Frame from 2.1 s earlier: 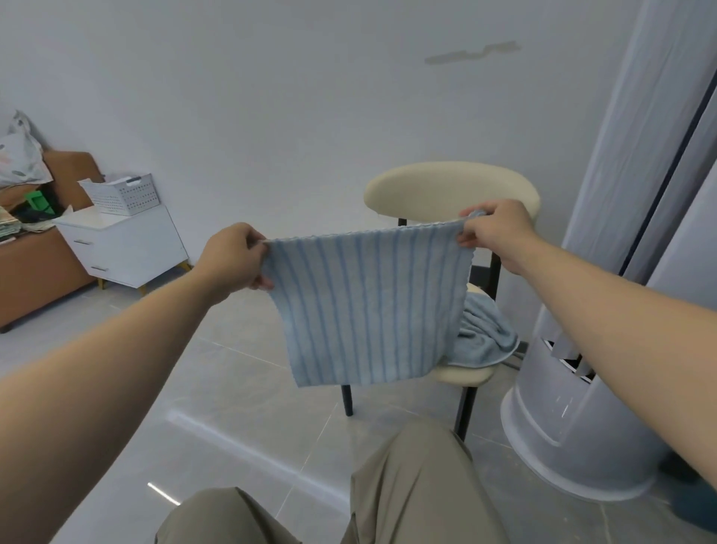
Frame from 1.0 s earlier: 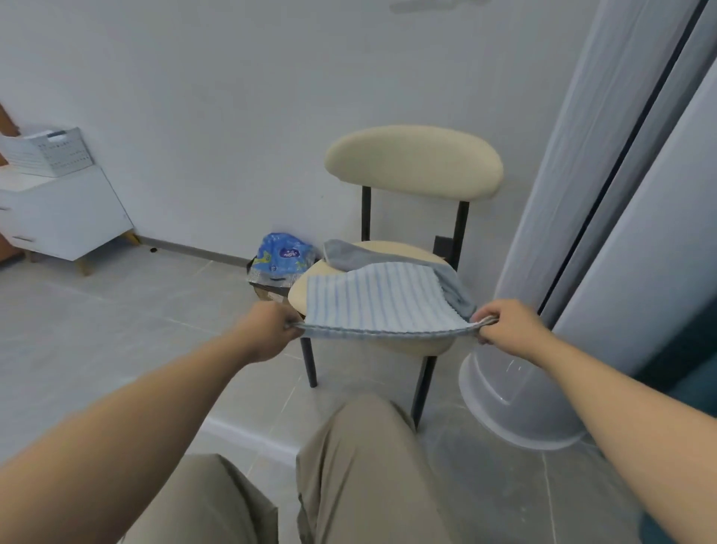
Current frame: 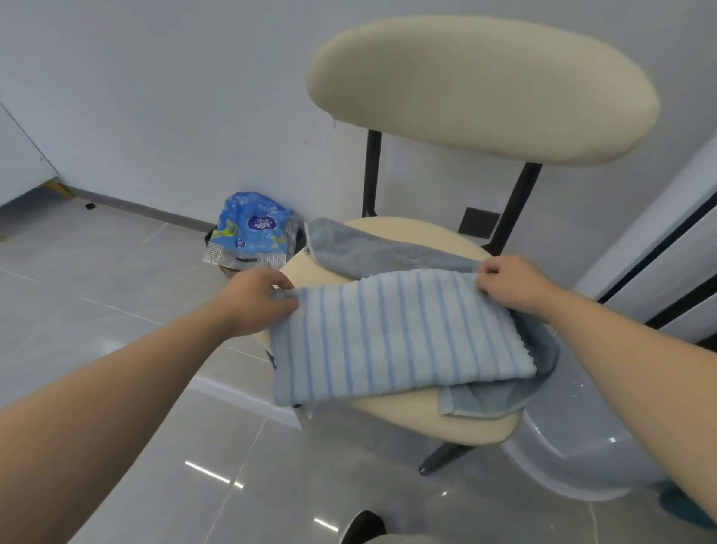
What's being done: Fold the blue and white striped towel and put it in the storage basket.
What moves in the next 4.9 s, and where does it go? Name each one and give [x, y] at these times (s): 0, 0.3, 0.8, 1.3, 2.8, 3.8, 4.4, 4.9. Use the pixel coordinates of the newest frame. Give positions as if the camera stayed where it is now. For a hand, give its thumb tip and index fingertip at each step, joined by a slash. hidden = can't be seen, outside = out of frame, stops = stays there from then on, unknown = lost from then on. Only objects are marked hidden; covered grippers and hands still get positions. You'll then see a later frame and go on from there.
blue and white striped towel: [394, 334] [396, 334] [394, 325] [400, 479] outside outside outside outside
left hand: [296, 301]/[290, 294] [302, 298]/[303, 291] [262, 285]/[252, 276] [29, 453]/[60, 405] outside outside outside outside
right hand: [483, 283]/[484, 291] [480, 289]/[472, 286] [522, 282]/[523, 274] [708, 360]/[651, 313] [607, 387]/[558, 433] outside outside outside

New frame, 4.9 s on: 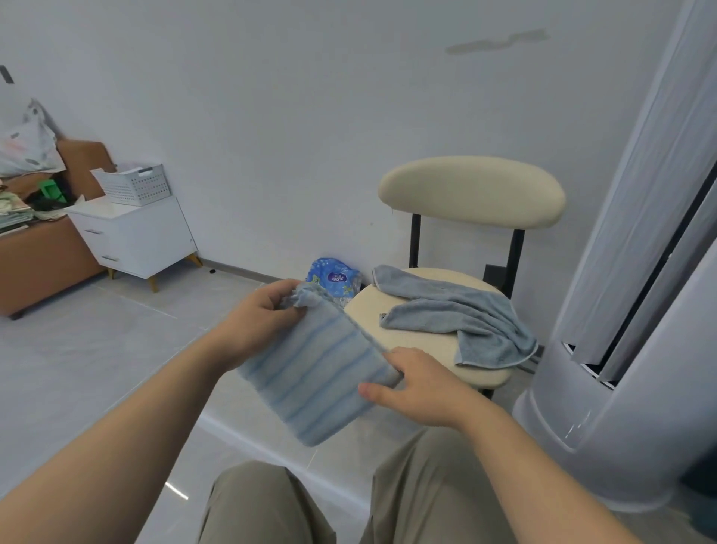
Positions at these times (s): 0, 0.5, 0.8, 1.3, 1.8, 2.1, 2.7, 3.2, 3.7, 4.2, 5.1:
blue and white striped towel: [317, 366] [340, 359] [336, 370] [328, 364] [329, 355] [339, 355] [330, 356] [302, 310] [179, 103] [108, 63] outside
left hand: [308, 310]/[320, 296] [310, 304]/[320, 295] [299, 315]/[302, 312] [288, 326]/[281, 318] [277, 336]/[279, 337] [280, 329]/[282, 331] [254, 328]/[311, 357] [287, 295]/[286, 300] [137, 75]/[135, 71] [55, 37]/[73, 33] outside
right hand: [358, 385]/[371, 387] [411, 318]/[380, 321] [389, 352]/[377, 355] [332, 397]/[358, 373] [369, 368]/[360, 358] [386, 364]/[354, 353] [357, 350]/[353, 334] [327, 273]/[324, 292] [228, 75]/[231, 104] [158, 43]/[180, 56] outside/[6, 82]

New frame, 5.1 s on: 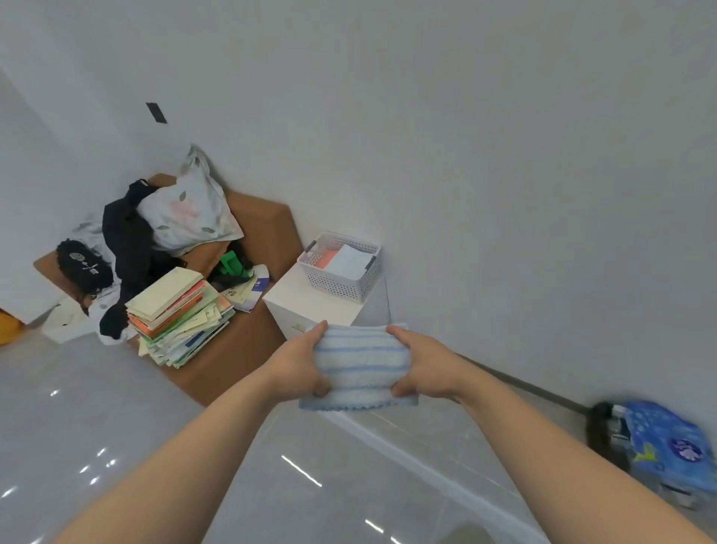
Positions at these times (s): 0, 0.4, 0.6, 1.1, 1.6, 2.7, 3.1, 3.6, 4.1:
blue and white striped towel: [361, 367] [298, 285] [282, 250] [298, 214] [305, 212] [318, 241] [319, 249] [321, 249] [308, 241]
left hand: [329, 386]/[323, 319] [279, 284]/[283, 277] [265, 247]/[266, 248] [289, 203]/[299, 214] [293, 213]/[303, 209] [312, 247]/[320, 250] [326, 248]/[333, 249] [323, 244]/[328, 249] [326, 238]/[328, 243]
right hand: [394, 393]/[388, 327] [313, 302]/[318, 293] [296, 262]/[301, 258] [309, 225]/[314, 232] [322, 229]/[323, 225] [326, 247]/[332, 245] [306, 254]/[311, 257] [307, 255]/[309, 259] [321, 256]/[326, 257]

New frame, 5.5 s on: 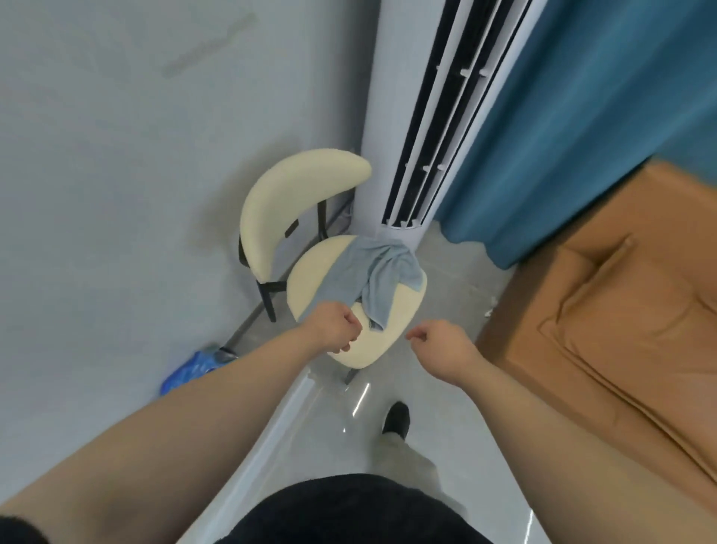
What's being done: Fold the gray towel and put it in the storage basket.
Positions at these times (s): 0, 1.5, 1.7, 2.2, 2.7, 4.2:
gray towel: [367, 275] [448, 271] [465, 269] [480, 273] [480, 261] [483, 282]
left hand: [354, 330]/[355, 334] [447, 258]/[443, 262] [474, 244]/[479, 236] [490, 258]/[479, 237] [480, 245]/[474, 254] [487, 253]/[464, 245]
right hand: [418, 335]/[406, 334] [447, 286]/[431, 271] [464, 273]/[452, 262] [488, 247]/[489, 244] [483, 237]/[479, 237] [477, 270]/[465, 265]

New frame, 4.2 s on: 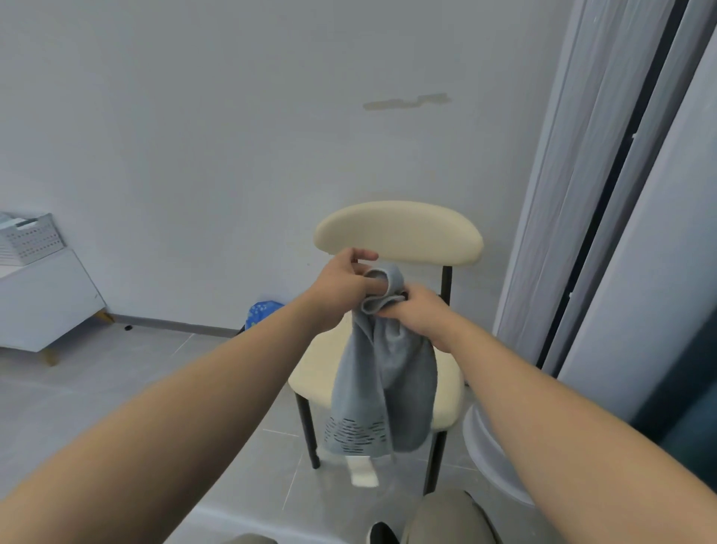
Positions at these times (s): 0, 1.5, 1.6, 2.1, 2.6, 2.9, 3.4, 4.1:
gray towel: [387, 370] [405, 327] [404, 331] [395, 351] [385, 402] [364, 380] [388, 398] [383, 393]
left hand: [385, 290]/[377, 263] [345, 349]/[341, 364] [334, 350]/[334, 369] [338, 373]/[341, 383] [303, 293]/[336, 280] [308, 293]/[341, 297] [351, 274]/[343, 315] [357, 325]/[368, 275]
right hand: [366, 309]/[370, 301] [393, 256]/[397, 260] [386, 262]/[390, 263] [372, 298]/[371, 290] [382, 356]/[364, 344] [366, 319]/[361, 316] [368, 293]/[360, 299] [355, 292]/[378, 292]

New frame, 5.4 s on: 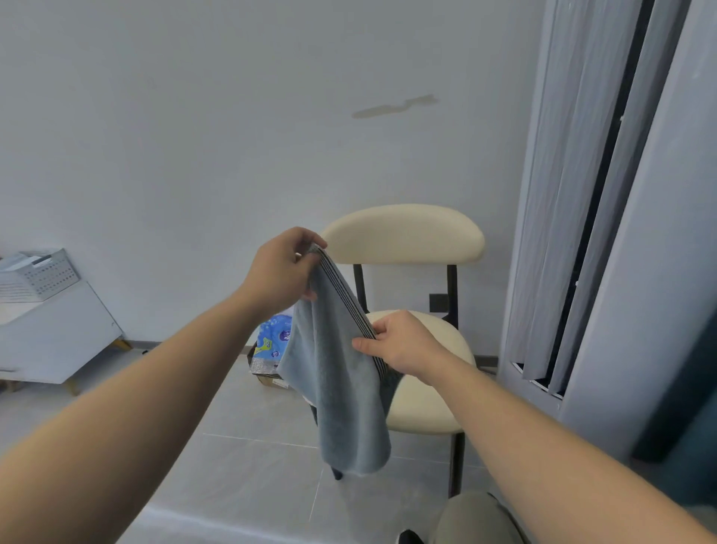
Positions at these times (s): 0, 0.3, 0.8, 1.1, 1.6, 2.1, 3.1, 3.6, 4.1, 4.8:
gray towel: [339, 365] [330, 345] [313, 339] [320, 344] [339, 360] [372, 353] [370, 269] [395, 391] [397, 463] [383, 308]
left hand: [311, 253]/[323, 248] [292, 237]/[302, 229] [265, 225]/[272, 219] [252, 240]/[260, 235] [238, 278]/[247, 277] [256, 304]/[271, 303] [282, 243]/[287, 239] [314, 415]/[316, 412] [322, 417]/[327, 419] [290, 275]/[299, 270]
right hand: [350, 342]/[358, 349] [364, 360]/[380, 372] [387, 375]/[395, 373] [393, 364]/[407, 366] [419, 323]/[444, 328] [439, 285]/[454, 276] [442, 238]/[451, 237] [477, 418]/[479, 412] [479, 426]/[487, 420] [456, 263]/[461, 261]

